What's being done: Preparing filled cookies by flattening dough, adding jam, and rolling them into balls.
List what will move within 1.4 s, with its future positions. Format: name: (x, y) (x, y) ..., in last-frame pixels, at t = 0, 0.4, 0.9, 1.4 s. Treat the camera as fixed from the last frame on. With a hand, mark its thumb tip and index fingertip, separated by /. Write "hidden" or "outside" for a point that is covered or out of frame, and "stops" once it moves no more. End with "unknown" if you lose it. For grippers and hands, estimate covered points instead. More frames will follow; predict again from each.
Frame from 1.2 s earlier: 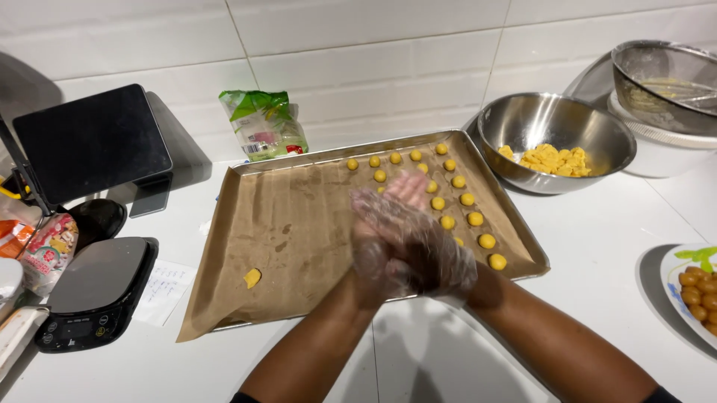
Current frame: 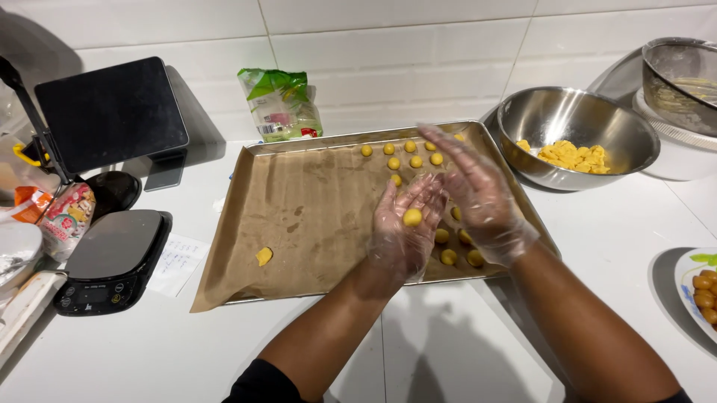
yellow dough ball: (412, 217) (402, 199) (395, 203) (395, 204)
left hand: (390, 178)/(428, 173) (387, 157)/(410, 152) (380, 153)/(410, 138) (362, 159)/(407, 137)
right hand: (438, 187)/(418, 142) (409, 218)/(399, 173) (396, 214)/(387, 193) (403, 227)/(396, 168)

